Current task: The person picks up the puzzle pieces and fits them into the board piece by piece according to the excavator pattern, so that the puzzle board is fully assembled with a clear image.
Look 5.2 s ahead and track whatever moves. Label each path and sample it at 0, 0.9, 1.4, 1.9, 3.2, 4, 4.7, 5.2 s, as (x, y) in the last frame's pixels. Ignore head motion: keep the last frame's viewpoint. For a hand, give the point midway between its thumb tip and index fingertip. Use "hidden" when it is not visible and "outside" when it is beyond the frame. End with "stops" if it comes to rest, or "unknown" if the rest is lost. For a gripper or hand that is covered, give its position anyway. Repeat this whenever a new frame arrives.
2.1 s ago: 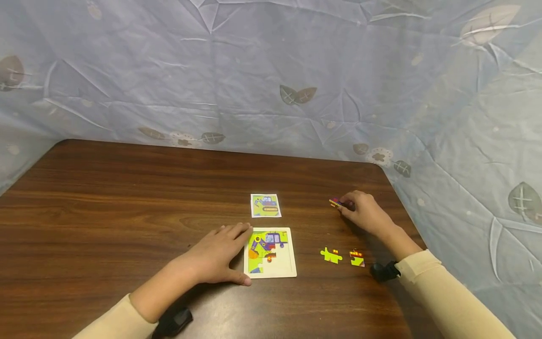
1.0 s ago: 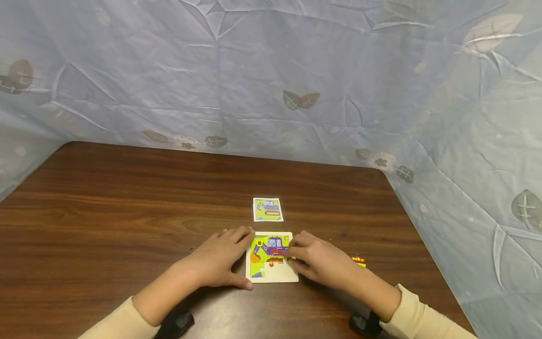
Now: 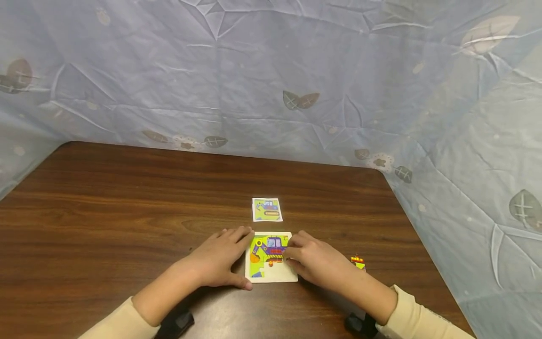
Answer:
lime green puzzle piece: (331, 261) (331, 261) (331, 261) (331, 261) (329, 259) (284, 270) (271, 271) (270, 271)
right hand: (286, 260) (285, 260) (285, 261) (306, 243) (332, 262) (288, 272) (274, 272) (275, 274)

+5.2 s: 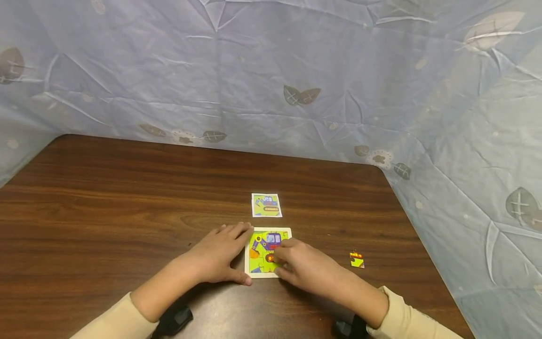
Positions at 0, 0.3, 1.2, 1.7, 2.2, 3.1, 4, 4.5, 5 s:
green and orange corner puzzle piece: (357, 259) (357, 259) (356, 258) (356, 258) (358, 258) (329, 256) (284, 264) (285, 265) hidden
right hand: (275, 270) (274, 266) (305, 259) (351, 257) (359, 263) (330, 261) (287, 269) (287, 269) unknown

